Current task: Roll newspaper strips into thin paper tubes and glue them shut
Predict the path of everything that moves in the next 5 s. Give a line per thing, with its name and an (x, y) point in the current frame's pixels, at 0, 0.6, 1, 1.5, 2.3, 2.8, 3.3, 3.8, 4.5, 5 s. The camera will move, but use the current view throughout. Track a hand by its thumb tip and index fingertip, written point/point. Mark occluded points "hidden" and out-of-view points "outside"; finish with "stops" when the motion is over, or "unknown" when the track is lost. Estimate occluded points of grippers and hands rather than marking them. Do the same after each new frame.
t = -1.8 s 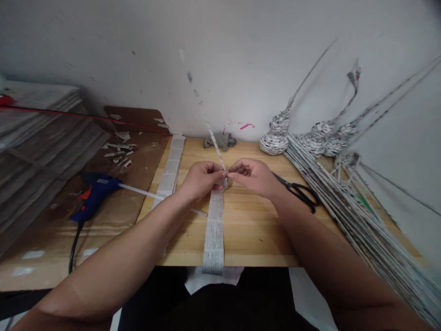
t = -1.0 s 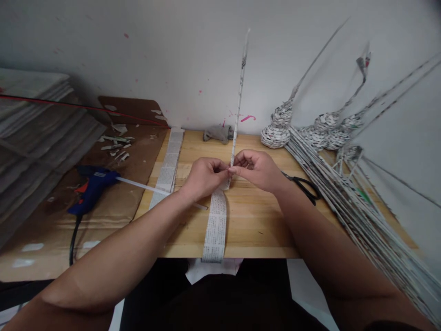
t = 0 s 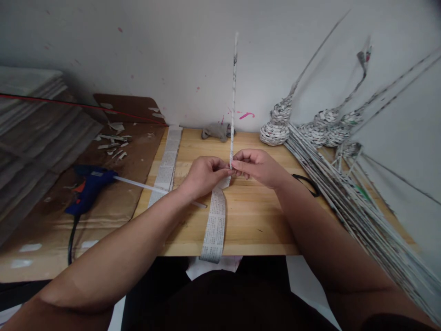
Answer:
partly rolled newspaper tube: (231, 163) (236, 169) (236, 169) (236, 167) (222, 159) (221, 157) (219, 155) (223, 158) (238, 166) (240, 165)
left hand: (234, 170)/(230, 173) (245, 183)/(245, 183) (247, 187)/(247, 185) (247, 185)/(246, 186) (229, 161)/(230, 162) (227, 159)/(228, 160) (221, 156)/(225, 156) (227, 159)/(230, 160) (248, 185)/(247, 185) (248, 188)/(250, 188)
right hand: (230, 163)/(232, 167) (234, 171)/(235, 176) (233, 173)/(238, 178) (231, 172)/(240, 174) (226, 168)/(231, 175) (225, 165)/(233, 177) (226, 176)/(238, 181) (234, 169)/(230, 172) (235, 165)/(234, 173) (236, 165)/(243, 170)

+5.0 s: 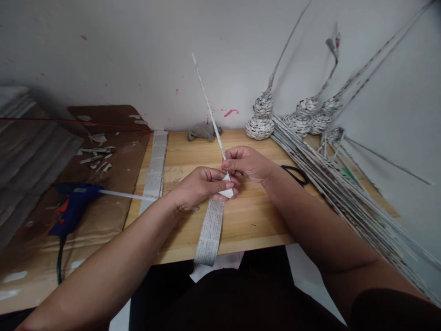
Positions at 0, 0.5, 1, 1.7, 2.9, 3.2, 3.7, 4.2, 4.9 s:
partly rolled newspaper tube: (225, 163) (224, 160) (209, 153) (207, 156) (218, 157) (221, 157) (221, 161) (223, 161) (220, 163)
left hand: (235, 185)/(239, 184) (234, 173)/(238, 179) (215, 152)/(220, 156) (213, 155)/(216, 156) (228, 175)/(226, 149) (230, 179)/(230, 169) (231, 182)/(234, 184) (234, 182)/(238, 180) (235, 182)/(238, 181)
right hand: (220, 164)/(229, 167) (218, 162)/(229, 166) (215, 156)/(218, 167) (212, 169)/(224, 174) (214, 162)/(216, 168) (217, 161)/(215, 168) (215, 165)/(222, 171) (214, 166)/(229, 168) (217, 165)/(221, 171)

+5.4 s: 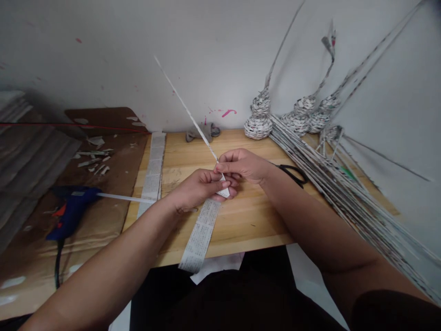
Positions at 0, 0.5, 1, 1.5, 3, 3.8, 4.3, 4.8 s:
left hand: (233, 184)/(237, 182) (233, 184)/(238, 183) (234, 187)/(240, 186) (234, 187)/(239, 186) (235, 187)/(240, 190) stops
right hand: (214, 167)/(219, 172) (215, 170)/(222, 174) (215, 171)/(220, 176) (215, 171)/(223, 175) (214, 172)/(226, 173) (213, 162)/(218, 165) (217, 150)/(212, 159) (213, 169)/(216, 174)

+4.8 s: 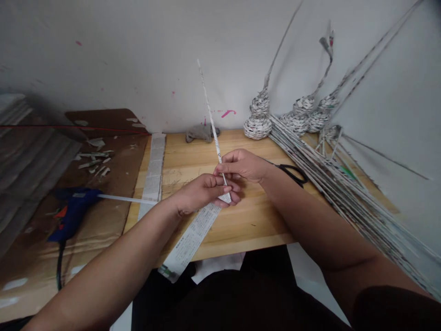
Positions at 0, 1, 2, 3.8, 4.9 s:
partly rolled newspaper tube: (220, 163) (221, 162) (222, 164) (216, 153) (215, 158)
left hand: (234, 189)/(240, 191) (236, 191)/(242, 193) (235, 190)/(244, 193) (233, 181)/(239, 184) (231, 180)/(236, 183)
right hand: (213, 169)/(216, 174) (218, 174)/(226, 175) (221, 174)/(223, 178) (200, 139)/(200, 132) (217, 166)/(209, 171)

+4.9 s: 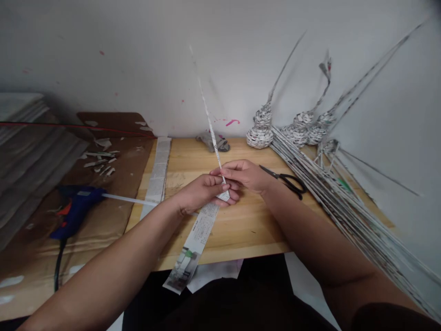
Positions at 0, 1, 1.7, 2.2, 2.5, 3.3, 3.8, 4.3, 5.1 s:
partly rolled newspaper tube: (220, 165) (226, 166) (226, 165) (229, 164) stops
left hand: (234, 186)/(238, 190) (237, 191)/(241, 194) (236, 189)/(242, 193) (237, 191)/(242, 196) stops
right hand: (222, 172)/(213, 177) (221, 171)/(227, 175) (223, 169)/(223, 174) (224, 170)/(230, 175) (223, 170)/(232, 173) (223, 171)/(228, 175) (225, 167)/(221, 173) (225, 166)/(226, 171) (224, 171)/(230, 175)

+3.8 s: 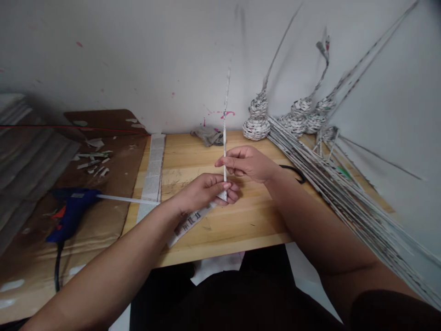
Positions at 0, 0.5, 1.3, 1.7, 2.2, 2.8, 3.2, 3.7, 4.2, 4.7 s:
partly rolled newspaper tube: (225, 156) (225, 155) (224, 156) (224, 158) (197, 151) (198, 151) (195, 151) stops
left hand: (234, 184)/(239, 190) (235, 184)/(237, 193) (234, 185)/(239, 192) (234, 186)/(239, 192) (210, 153)/(217, 154) (215, 158)/(216, 156) (212, 157)/(209, 162) (208, 155)/(207, 158) stops
right hand: (219, 161)/(216, 167) (219, 160)/(221, 165) (218, 165)/(225, 168) (217, 169)/(226, 172) (219, 150)/(222, 155) (211, 164)/(213, 170) (209, 167)/(212, 164) (208, 165)/(209, 167) (203, 166)/(207, 179) (205, 190)/(205, 185)

